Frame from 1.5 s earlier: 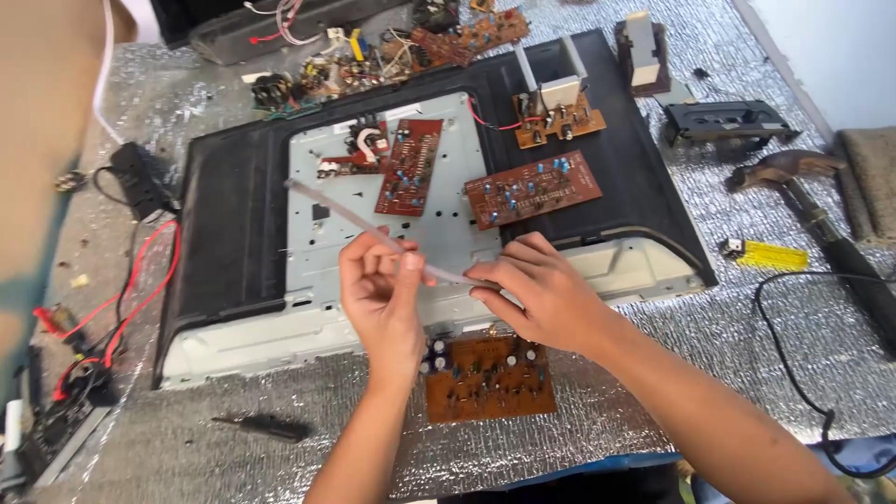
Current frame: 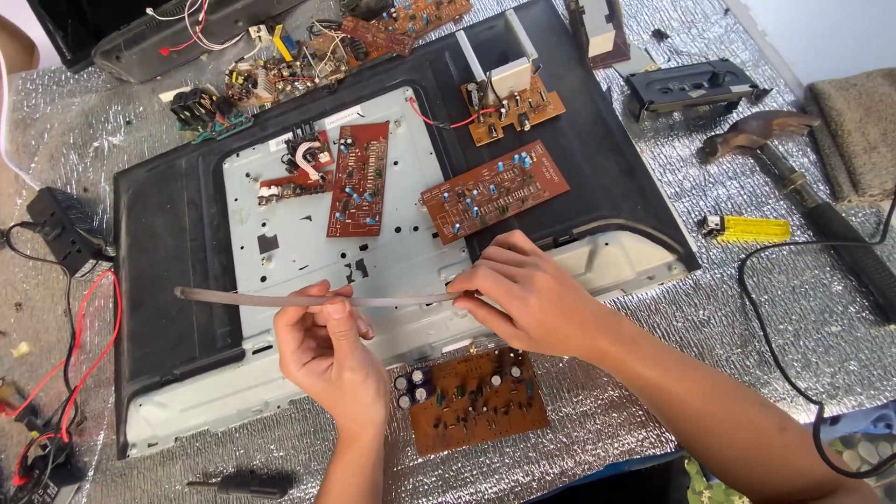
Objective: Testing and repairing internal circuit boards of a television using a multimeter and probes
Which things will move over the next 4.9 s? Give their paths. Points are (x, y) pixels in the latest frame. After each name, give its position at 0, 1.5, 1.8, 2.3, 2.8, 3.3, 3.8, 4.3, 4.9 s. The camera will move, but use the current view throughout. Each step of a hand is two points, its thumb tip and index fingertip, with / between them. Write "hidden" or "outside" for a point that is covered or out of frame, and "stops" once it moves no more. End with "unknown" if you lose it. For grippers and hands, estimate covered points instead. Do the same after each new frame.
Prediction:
translucent hot glue stick: (316, 301) (331, 305) (332, 301) (334, 298) (333, 297) (332, 298) (332, 299) (296, 320) (374, 287)
left hand: (339, 301)/(325, 292) (358, 301)/(339, 304) (359, 301)/(342, 303) (366, 296)/(349, 298) (365, 298)/(348, 300) (365, 300)/(348, 300) (365, 298)/(348, 298) (330, 308)/(300, 314) (383, 291)/(367, 274)
right hand: (459, 303)/(461, 290) (457, 310)/(448, 312) (457, 312)/(448, 314) (455, 317)/(450, 321) (455, 317)/(447, 321) (456, 316)/(448, 320) (456, 317)/(450, 320) (479, 259)/(475, 203) (510, 237)/(507, 202)

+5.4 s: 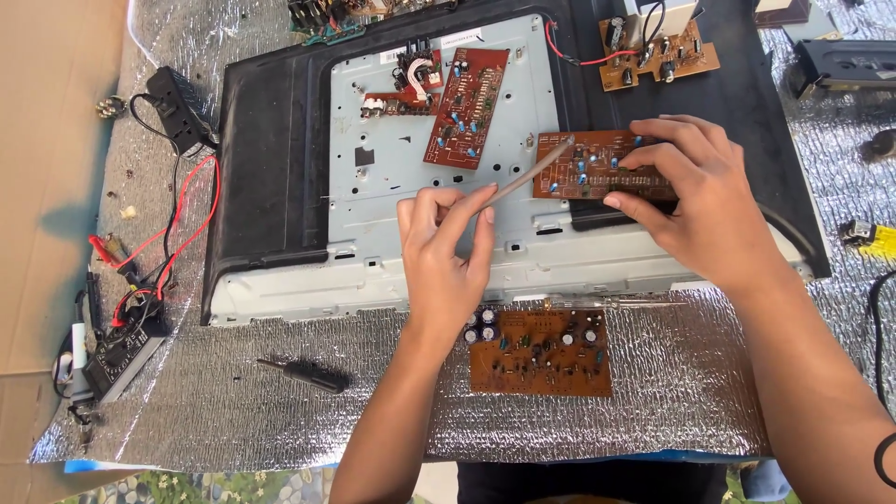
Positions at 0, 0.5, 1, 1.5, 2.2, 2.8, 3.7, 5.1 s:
translucent hot glue stick: (484, 204) (492, 203) (490, 208) (507, 224) (431, 209) (476, 208) (494, 224) (508, 220)
large reddish-brown circuit board with blue capacitors: (616, 164) (616, 159) (636, 150) (666, 125) (563, 162) stops
left hand: (489, 211)/(494, 186) (490, 212)/(498, 187) (493, 216)/(498, 194) (511, 232)/(508, 201) (450, 229)/(438, 203) (445, 236)/(436, 212) (475, 252)/(463, 231) (572, 338)/(558, 327)
right hand: (612, 207)/(630, 169) (617, 206)/(637, 168) (632, 196)/(668, 159) (680, 157)/(695, 121) (548, 276)/(545, 234) (585, 228)/(597, 216) (599, 221)/(603, 210) (600, 227)/(613, 248)

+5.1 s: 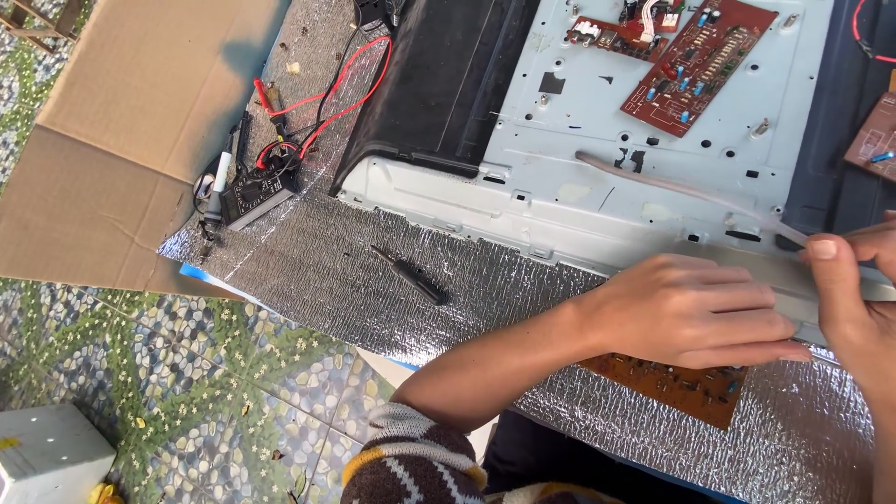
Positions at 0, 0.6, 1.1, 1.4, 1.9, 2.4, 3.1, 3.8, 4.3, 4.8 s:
translucent hot glue stick: (696, 193) (750, 187) (774, 170) (747, 105) (655, 2) (663, 26) (649, 54) (658, 63) (649, 69) (640, 70)
left hand: (790, 349)/(769, 330) (790, 350)/(770, 332) (800, 356)/(777, 336) (810, 350)/(782, 335) (805, 340)/(788, 333) (810, 374)/(762, 339) (798, 371)/(771, 336) (790, 358)/(775, 326) (780, 353)/(761, 328) (776, 347)/(758, 323)
right hand: (823, 239)/(826, 267) (888, 230)/(864, 229) outside (851, 51)/(875, 14) outside (627, 10)/(646, 78) (607, 40)/(632, 101) (621, 42)/(634, 106) (607, 52)/(623, 114) (602, 54)/(620, 113)

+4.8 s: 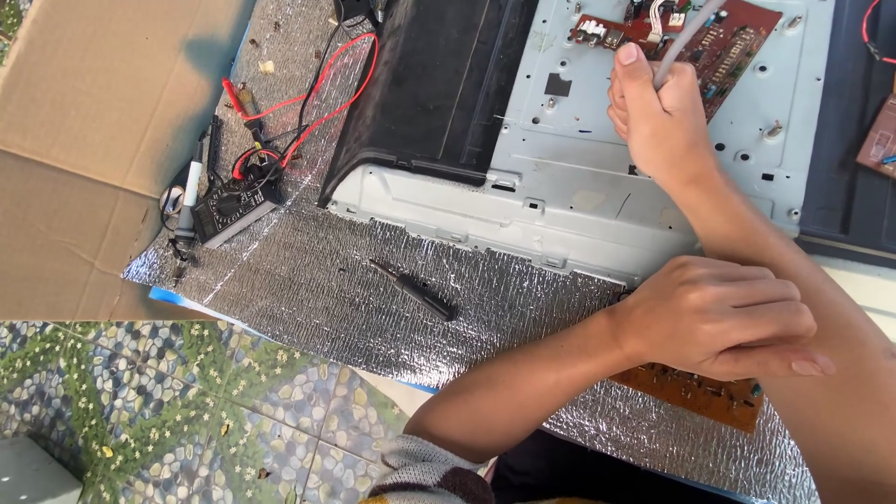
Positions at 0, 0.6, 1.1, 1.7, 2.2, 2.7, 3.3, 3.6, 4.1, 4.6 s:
translucent hot glue stick: (664, 70) (669, 66) (665, 62) (674, 60) (666, 62) (582, 86) (617, 93) (621, 95) (653, 100) (643, 95)
left hand: (817, 358)/(793, 332) (825, 370)/(803, 340) (838, 400)/(808, 358) (836, 403)/(803, 360) (659, 113)/(597, 29) (609, 94)/(596, 93) (650, 104)/(638, 98) (654, 109)/(639, 107) (675, 114)/(657, 106) (685, 114)/(655, 115)
right hand: (624, 52)/(640, 113) (627, 50)/(641, 110) (604, 65)/(634, 113) (830, 64)/(806, 16) (877, 214)/outside outside (894, 240)/outside (889, 241)/outside (879, 243)/outside (876, 244)/outside

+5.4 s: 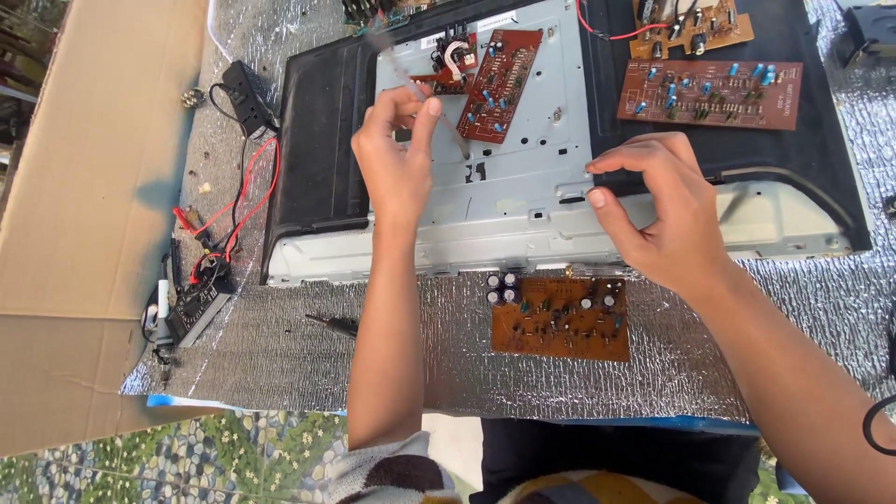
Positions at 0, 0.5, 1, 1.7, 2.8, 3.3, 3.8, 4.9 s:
translucent hot glue stick: (419, 95) (415, 82) (425, 93) (414, 89) (418, 85) (415, 86) (409, 72) (412, 89)
left hand: (437, 107)/(429, 98) (437, 97)/(417, 109) (444, 112)/(426, 119) (457, 114)/(429, 122) (433, 99)/(432, 72) (426, 100)/(431, 72) (437, 96)/(424, 89) (443, 102)/(425, 111)
right hand: (596, 193)/(600, 167) (592, 192)/(599, 166) (591, 194)/(597, 169) (590, 193)/(597, 171) (589, 193)/(595, 169) (585, 196)/(590, 170) (581, 198)/(583, 171) (581, 186)/(574, 166)

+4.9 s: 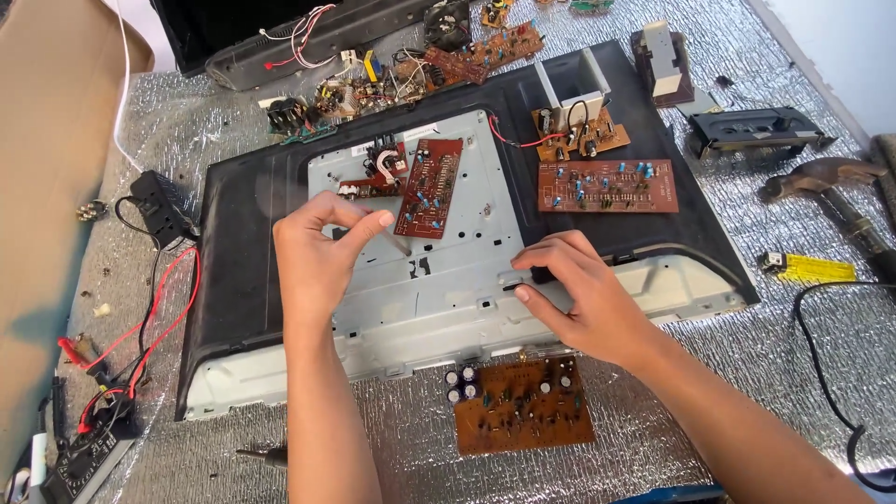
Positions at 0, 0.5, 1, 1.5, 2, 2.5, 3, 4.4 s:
translucent hot glue stick: (357, 207) (345, 193) (346, 200) (347, 203) (350, 195) (348, 197) (354, 195) (431, 198)
left hand: (388, 217)/(370, 226) (373, 205)/(389, 195) (371, 203)/(386, 193) (386, 204)/(377, 202) (362, 205)/(375, 189) (377, 211)/(362, 216) (374, 209)/(367, 220) (463, 218)/(462, 214)
right hand: (521, 283)/(512, 266) (517, 284)/(510, 268) (516, 286)/(510, 273) (518, 287)/(511, 271) (517, 288)/(510, 271) (516, 286)/(510, 271) (520, 284)/(513, 269) (524, 284)/(516, 287)

